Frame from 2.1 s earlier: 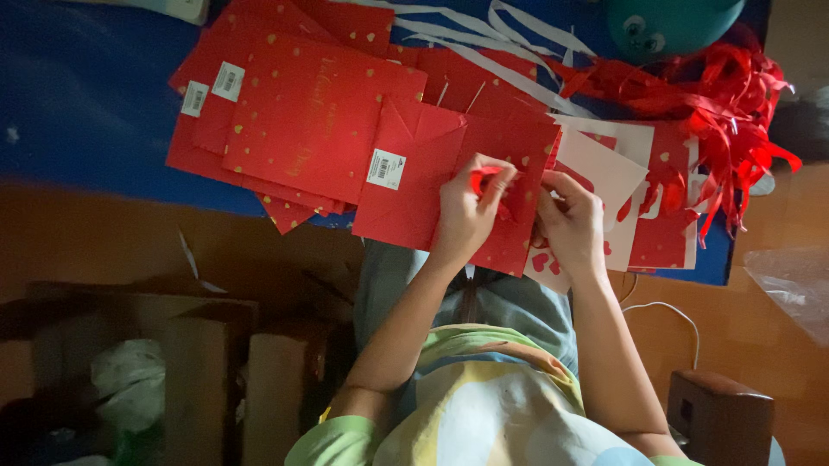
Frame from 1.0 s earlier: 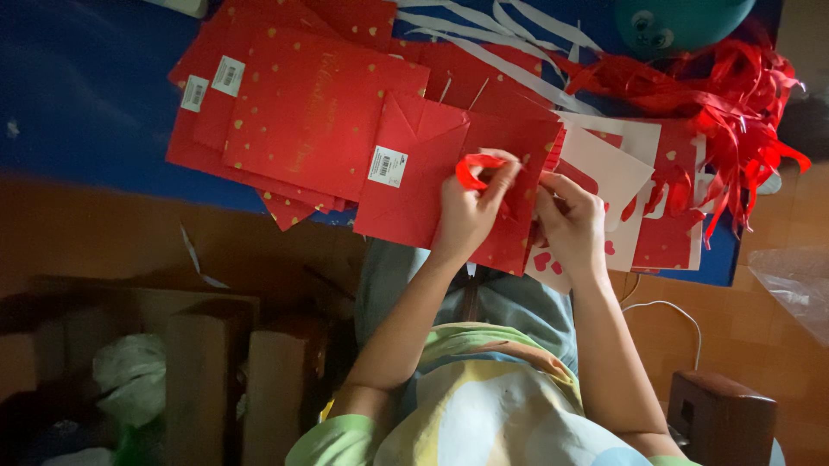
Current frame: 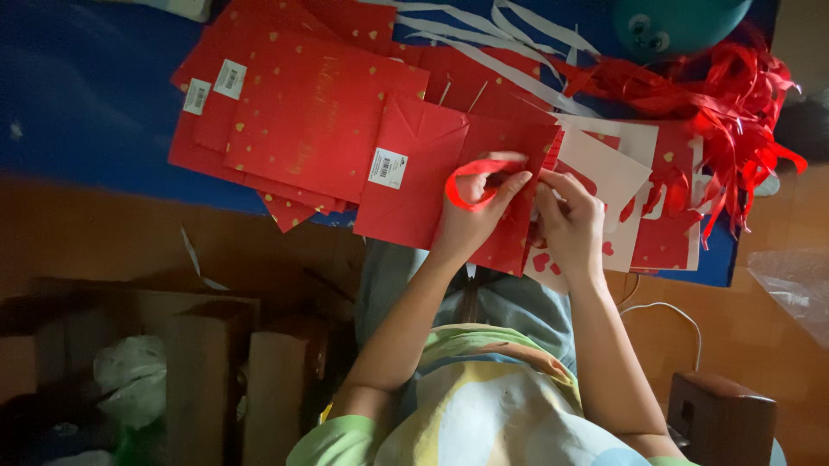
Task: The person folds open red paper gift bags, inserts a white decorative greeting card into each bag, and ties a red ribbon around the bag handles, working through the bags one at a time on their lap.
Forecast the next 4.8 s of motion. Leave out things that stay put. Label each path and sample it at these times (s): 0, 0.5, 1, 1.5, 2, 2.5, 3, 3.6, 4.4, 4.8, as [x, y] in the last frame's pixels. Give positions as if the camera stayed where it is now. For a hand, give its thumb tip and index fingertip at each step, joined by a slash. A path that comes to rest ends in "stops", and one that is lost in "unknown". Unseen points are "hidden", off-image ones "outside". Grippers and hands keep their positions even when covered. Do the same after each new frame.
red ribbon handle: [462, 179] [456, 186] [418, 176] [399, 197] [390, 217] [384, 219] [385, 211] [395, 215] [412, 214] [417, 215]
left hand: [522, 176]/[518, 163] [514, 175]/[513, 176] [456, 155]/[416, 130] [534, 246]/[526, 217] [510, 229]/[503, 220] [525, 234]/[500, 223] [513, 224]/[492, 223] [508, 220]/[489, 221] stops
right hand: [542, 186]/[532, 175] [545, 185]/[540, 182] [557, 179]/[542, 186] [551, 185]/[550, 179] [539, 229]/[528, 214] [531, 236]/[525, 221] [539, 218]/[530, 210] [525, 221]/[528, 209] [520, 222]/[524, 209] [517, 226]/[520, 214]

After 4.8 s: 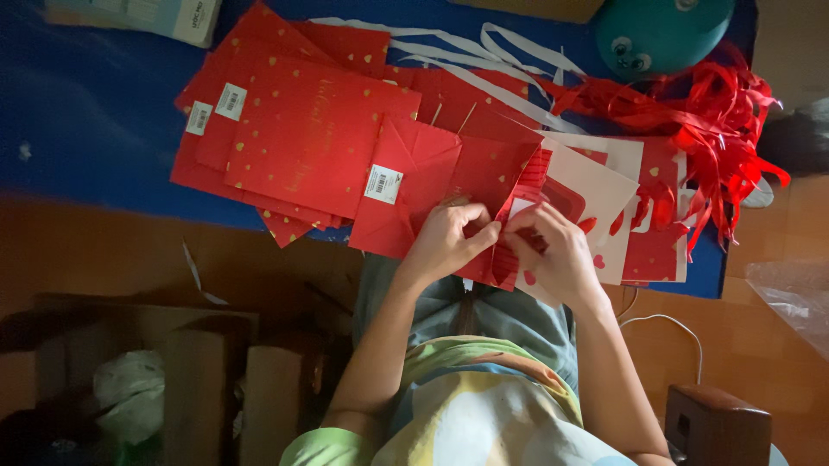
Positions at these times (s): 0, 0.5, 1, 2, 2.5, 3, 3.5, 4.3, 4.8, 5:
red ribbon handle: [413, 229] [420, 212] [509, 232] [510, 225] [529, 215] [525, 228] [521, 239] stops
left hand: [498, 228]/[482, 230] [497, 229]/[481, 229] [497, 229]/[482, 229] [498, 228]/[483, 231] [497, 226]/[482, 230] [496, 225]/[482, 228] [497, 251]/[490, 234] [484, 253]/[483, 243] [479, 250]/[482, 244] [493, 249]/[485, 226]
right hand: [511, 239]/[513, 227] [514, 234]/[518, 223] [515, 232]/[518, 222] [515, 233]/[524, 216] [517, 233]/[530, 209] [509, 241]/[518, 217] [514, 251]/[521, 231] [521, 253]/[511, 228] [528, 256]/[509, 230] [528, 256]/[507, 228]

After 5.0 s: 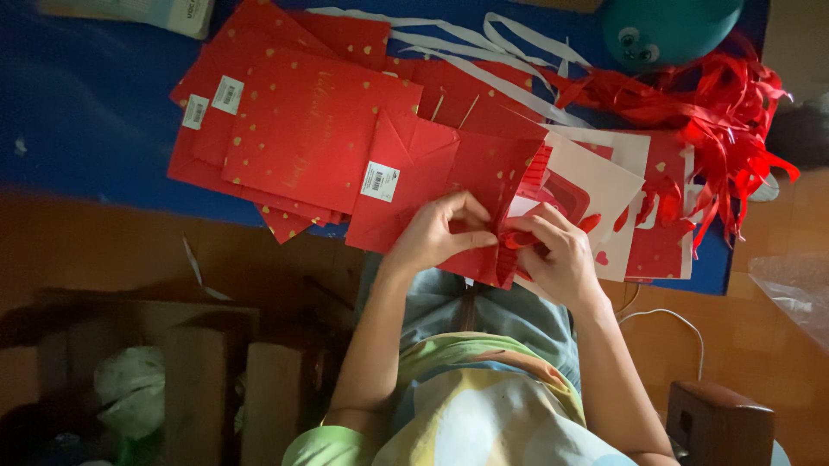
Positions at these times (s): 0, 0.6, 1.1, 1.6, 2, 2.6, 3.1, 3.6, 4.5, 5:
red gift bag with gold hearts: [446, 195] [445, 197] [447, 197] [449, 194] [452, 198] [311, 162] stops
white "Packed with Love" gift bag: [570, 190] [570, 190] [570, 190] [570, 190] [570, 190] [570, 190] [570, 190] [491, 209] [473, 216] [469, 219]
red ribbon handle: [518, 238] [658, 183] [683, 68] hidden hidden hidden hidden hidden hidden hidden
red ribbon handle: [588, 224] [588, 224] [588, 224] [588, 224] [588, 224] [588, 224] [588, 224] [588, 224] [499, 233] [511, 218]
left hand: [495, 245]/[487, 221] [492, 231]/[495, 200] [488, 228]/[495, 201] [486, 224]/[492, 197] [524, 233]/[536, 225] [471, 231]/[473, 222] [528, 232]/[534, 221] [515, 240]/[511, 213] [504, 212]/[509, 204] [499, 208]/[513, 198]
right hand: [530, 252]/[509, 224] [718, 139]/[712, 116] [678, 79]/[675, 57] [674, 91]/[695, 72] [545, 205]/[554, 156] [463, 158]/[464, 110] [629, 238]/[639, 211] [543, 231]/[576, 177] [530, 223]/[526, 218] [545, 214]/[538, 216]

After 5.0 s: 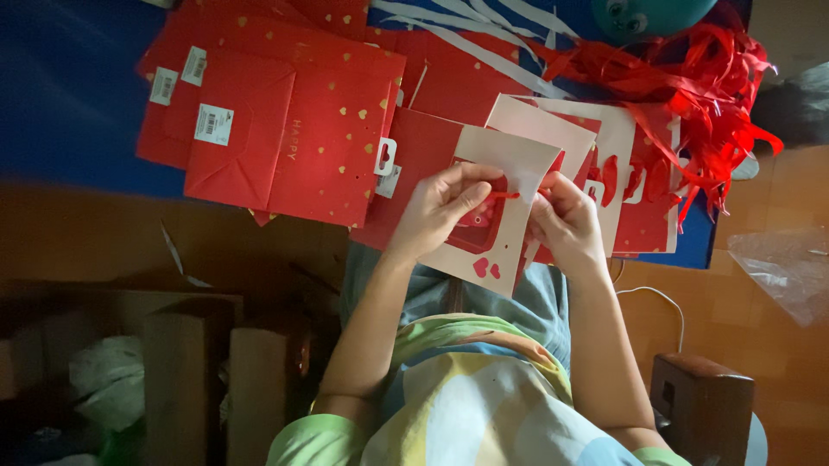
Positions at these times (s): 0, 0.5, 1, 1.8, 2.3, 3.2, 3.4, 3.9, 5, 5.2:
red ribbon handle: [499, 195] [499, 194] [493, 177] [476, 193] [487, 182] [474, 175] [467, 181] [465, 199] [473, 205] [481, 198]
left hand: [486, 187]/[500, 176] [510, 202]/[506, 190] [492, 181]/[489, 178] [505, 197]/[503, 187] [510, 203]/[500, 179] [480, 170]/[476, 165] [504, 191]/[493, 168] [501, 186]/[490, 180] [517, 209]/[513, 197] [510, 198]/[510, 190]
right hand: [533, 192]/[525, 195] [530, 196]/[525, 192] [534, 194]/[528, 193] [531, 195]/[524, 192] [527, 194]/[521, 194] [524, 194]/[517, 195] [522, 197]/[515, 197] [525, 195]/[522, 190] [533, 205]/[526, 185] [562, 191]/[545, 190]

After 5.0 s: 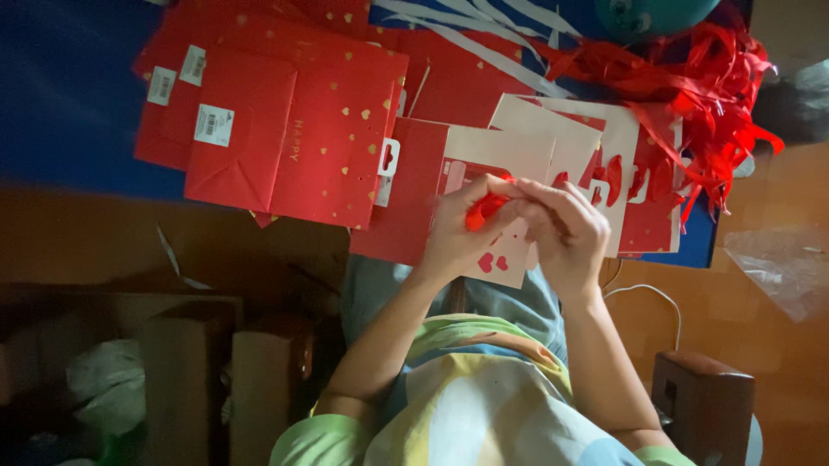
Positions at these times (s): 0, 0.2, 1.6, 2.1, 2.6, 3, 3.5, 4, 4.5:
white "Packed with Love" gift bag: [447, 199] [447, 199] [456, 198] [543, 172] [447, 189] stops
red ribbon handle: hidden hidden hidden [678, 185] [526, 187] [510, 191] [530, 195] [530, 195] [493, 186]
left hand: [519, 210]/[516, 197] [513, 199]/[512, 190] [494, 257]/[517, 228] [571, 295]/[567, 301] [520, 190]/[501, 178] [508, 198]/[494, 194] [508, 189]/[506, 167] [508, 187]/[509, 168] [496, 191]/[493, 168]
right hand: [535, 205]/[528, 185] [565, 191]/[548, 190] [564, 207]/[548, 173] [664, 177]/[667, 175] [533, 197]/[535, 169] [528, 203]/[542, 161] [526, 197]/[548, 148] [500, 228]/[525, 168] [530, 185]/[519, 155]

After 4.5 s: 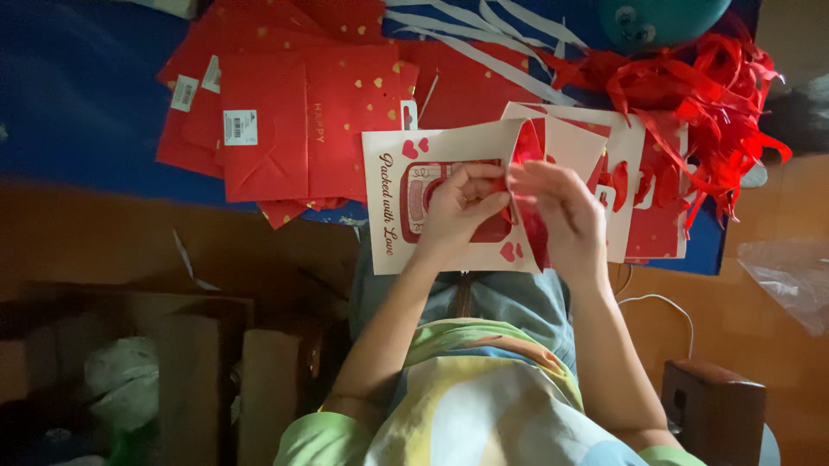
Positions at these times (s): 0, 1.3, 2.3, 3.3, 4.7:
white "Packed with Love" gift bag: [449, 197] [433, 188] stops
red ribbon handle: [499, 188] [479, 193] [477, 203] [458, 174] [452, 184]
left hand: [503, 197]/[501, 175] [472, 171]/[470, 171] [482, 172]/[478, 167] [479, 170]/[474, 161] [495, 187]/[494, 172]
right hand: [537, 191]/[526, 161] [518, 192]/[513, 179] stops

